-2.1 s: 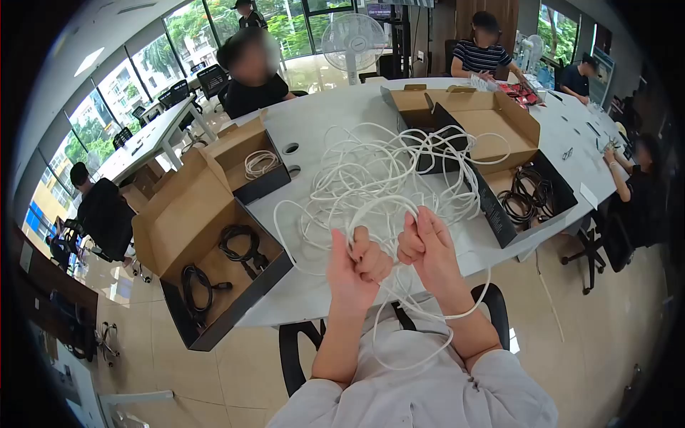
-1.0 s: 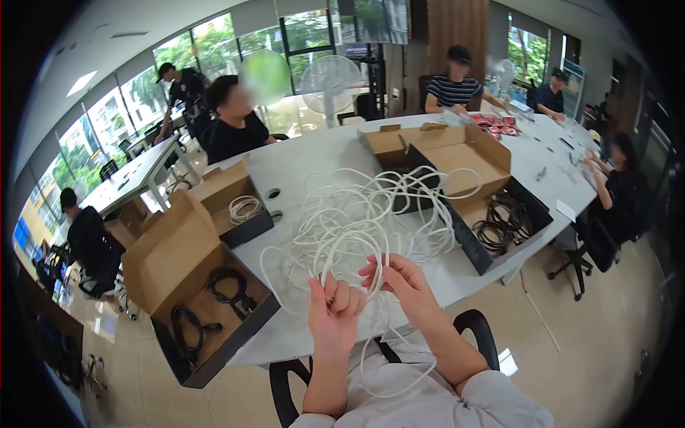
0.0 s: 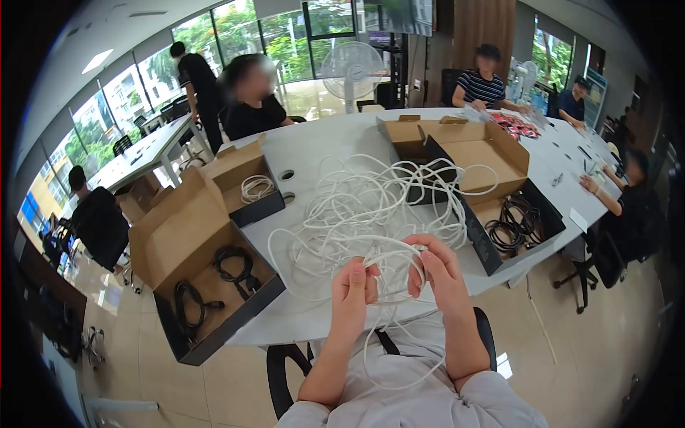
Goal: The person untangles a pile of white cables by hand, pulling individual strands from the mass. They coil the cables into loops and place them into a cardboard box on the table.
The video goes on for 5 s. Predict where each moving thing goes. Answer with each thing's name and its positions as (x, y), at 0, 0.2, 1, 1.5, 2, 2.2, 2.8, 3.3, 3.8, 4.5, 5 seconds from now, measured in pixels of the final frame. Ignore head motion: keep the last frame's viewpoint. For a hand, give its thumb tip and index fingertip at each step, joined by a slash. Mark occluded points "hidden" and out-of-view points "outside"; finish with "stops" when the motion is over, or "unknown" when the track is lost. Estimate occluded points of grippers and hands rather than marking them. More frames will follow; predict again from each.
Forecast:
coiled white cable: (392, 270) (374, 273) (411, 270) (385, 289) (371, 290) (380, 290) (397, 274) (398, 278) (400, 274) (403, 266) (407, 276)
left hand: (353, 264)/(379, 272) (346, 269)/(359, 269) (373, 248)/(406, 261) (387, 268)/(395, 277) (360, 269)/(361, 271) (377, 272)/(382, 269) (389, 293)/(378, 261) (391, 296)/(378, 247) (369, 269)/(380, 258) (359, 259)/(365, 251) (343, 258)/(354, 269)
right hand: (423, 253)/(403, 245) (403, 262)/(379, 243) (440, 269)/(431, 238) (397, 268)/(392, 239) (376, 286)/(379, 269) (388, 284)/(394, 273) (413, 258)/(420, 255) (408, 251)/(412, 255) (414, 245)/(420, 254) (421, 244)/(415, 256) (430, 255)/(427, 274)

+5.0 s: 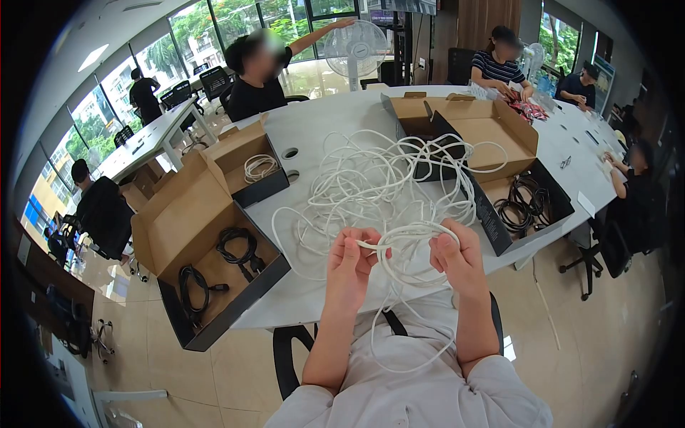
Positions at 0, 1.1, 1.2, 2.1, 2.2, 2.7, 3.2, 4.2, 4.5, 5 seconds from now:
coiled white cable: (416, 254) (401, 273) (404, 273) (413, 250) (413, 250) (398, 253) (396, 250) (389, 248) stops
left hand: (349, 235)/(361, 246) (359, 264)/(391, 257) (363, 270)/(398, 265) (385, 253)/(392, 240) (386, 255)/(396, 248) (361, 253)/(379, 257) (355, 244)/(369, 250) (354, 240)/(370, 245) (350, 237)/(363, 240) (347, 234)/(357, 243)
right hand: (441, 232)/(438, 252) (428, 232)/(413, 250) (430, 235)/(415, 253) (434, 229)/(431, 240) (433, 228)/(429, 240) (434, 219)/(419, 241) (433, 209)/(407, 221) (423, 218)/(412, 214) (412, 232)/(412, 218) (409, 236)/(413, 218)

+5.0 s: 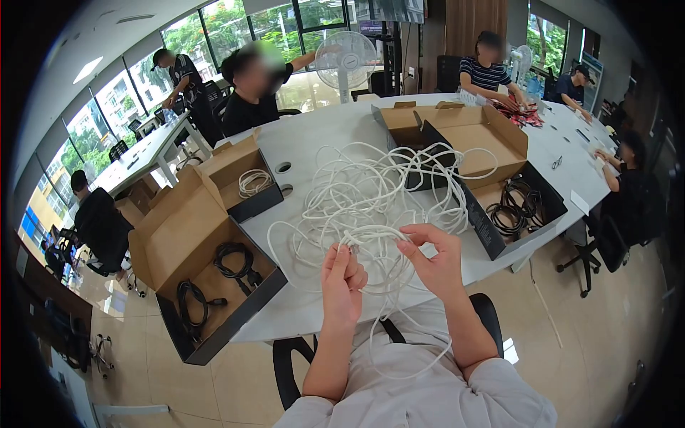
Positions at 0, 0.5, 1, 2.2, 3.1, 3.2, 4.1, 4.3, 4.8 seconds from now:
left hand: (341, 246)/(350, 255) (337, 243)/(350, 249) (336, 250)/(340, 255) (338, 247)/(339, 258) (340, 246)/(343, 252) (345, 250)/(347, 249) (349, 250)/(359, 236) stops
right hand: (401, 246)/(405, 228) (403, 232)/(392, 223) (404, 236)/(403, 226) (401, 242)/(385, 244) (407, 251)/(401, 232) (396, 254)/(394, 234) (404, 277)/(392, 234) (393, 278)/(391, 235) (399, 260)/(399, 233)

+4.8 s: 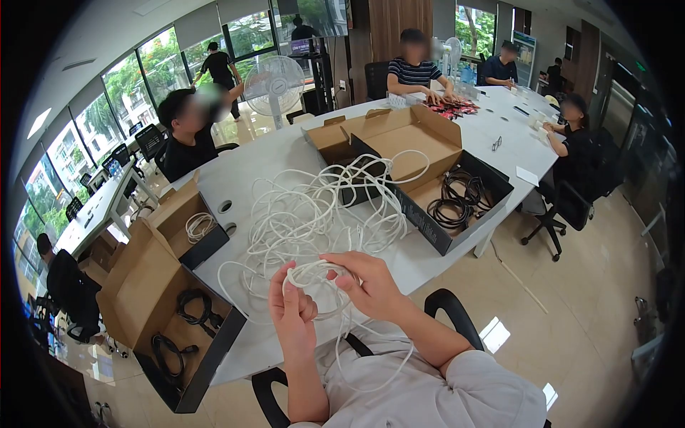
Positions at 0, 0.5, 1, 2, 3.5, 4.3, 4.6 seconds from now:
coiled white cable: (320, 287) (326, 281) (324, 280) (319, 282) (379, 218) (287, 169) (208, 197)
left hand: (288, 283)/(293, 265) (320, 293)/(296, 264) (302, 294)/(320, 307) (277, 282)/(293, 307) (285, 229)/(289, 223) (259, 282)/(262, 279) (269, 293)/(269, 286)
right hand: (331, 281)/(327, 255) (362, 237)/(336, 255) (367, 234)/(339, 249) (346, 256)/(333, 263) (412, 194)/(401, 197) (303, 144)/(298, 159) (212, 169)/(215, 183)

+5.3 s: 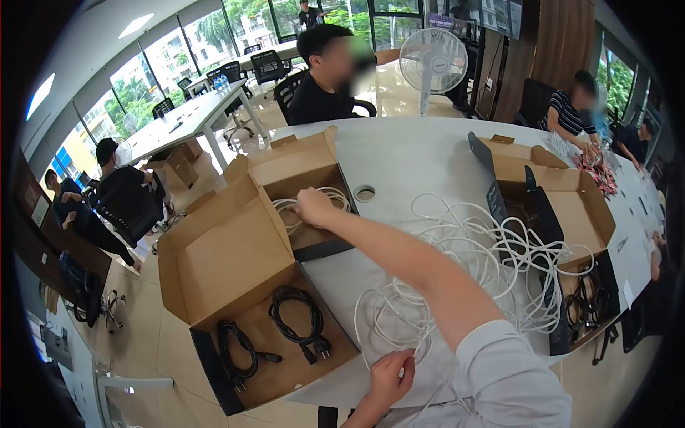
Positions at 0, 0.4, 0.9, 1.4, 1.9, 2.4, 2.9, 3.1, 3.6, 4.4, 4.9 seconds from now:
left hand: (410, 361)/(413, 349) (432, 390)/(424, 368) (463, 392)/(480, 365) (421, 297)/(431, 272) (437, 298)/(441, 282) (436, 299)/(440, 288) (449, 305)/(447, 284) (453, 310)/(450, 284) (435, 308)/(436, 292) (431, 293)/(436, 272) (421, 285)/(422, 271)
right hand: (288, 209)/(304, 205) (405, 194)/(405, 178) (537, 357)/(534, 331) (482, 356)/(483, 331) (475, 360)/(472, 342) (476, 363)/(472, 342) (484, 353)/(493, 325) (484, 354)/(499, 320) (479, 354)/(493, 322) (480, 353)/(493, 322) (483, 345)/(492, 317)

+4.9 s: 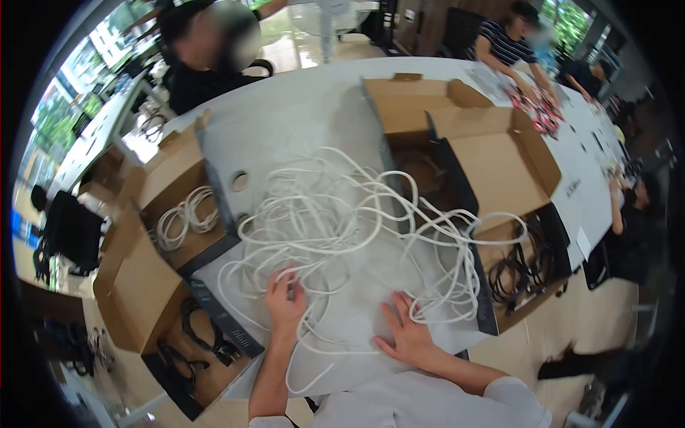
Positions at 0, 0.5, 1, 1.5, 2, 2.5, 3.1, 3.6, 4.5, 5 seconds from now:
loose thick white cable: (439, 248) (439, 248) (441, 254) (541, 207) (314, 182) (272, 172) (256, 177) (278, 175) (255, 201) (272, 216)
left hand: (297, 282)/(292, 268) (295, 289)/(294, 272) (290, 361)/(297, 345) (250, 366)/(253, 345) (276, 287)/(264, 224) (195, 222)/(202, 202) (170, 234)/(162, 209) (151, 246)/(158, 219) (138, 262)/(145, 250) (190, 262)/(204, 250)
right hand: (380, 338)/(386, 308) (461, 306)/(470, 285) (455, 279)/(465, 250) (614, 242)/(634, 207) (362, 191)/(345, 131) (337, 158)/(317, 123) (364, 132)/(355, 106) (480, 124)/(481, 106) (370, 141)/(360, 130) (326, 149)/(328, 146)

